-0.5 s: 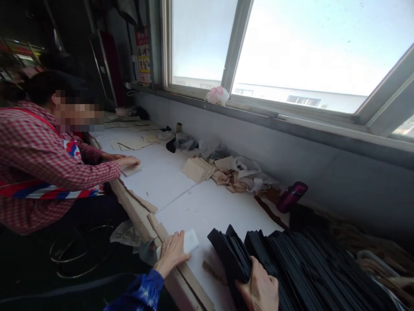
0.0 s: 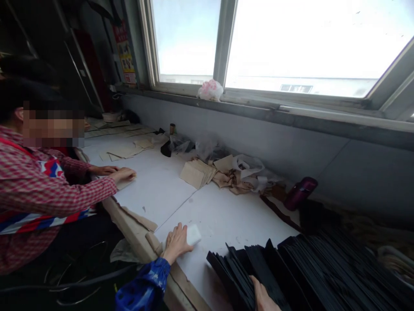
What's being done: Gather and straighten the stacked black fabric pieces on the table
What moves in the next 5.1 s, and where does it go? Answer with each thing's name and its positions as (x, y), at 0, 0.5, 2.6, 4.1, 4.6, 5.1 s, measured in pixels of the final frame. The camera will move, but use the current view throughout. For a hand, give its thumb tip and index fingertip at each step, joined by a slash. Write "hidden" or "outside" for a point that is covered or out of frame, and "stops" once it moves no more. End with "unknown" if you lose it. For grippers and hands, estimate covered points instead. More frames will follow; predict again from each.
bundle of black fabric pieces: (238, 280) (267, 266) hidden hidden hidden (224, 226)
white smartphone: (184, 239) (181, 229) (186, 229) stops
right hand: outside/(251, 278) (273, 272)/(274, 266) (284, 265)/(292, 261) unknown

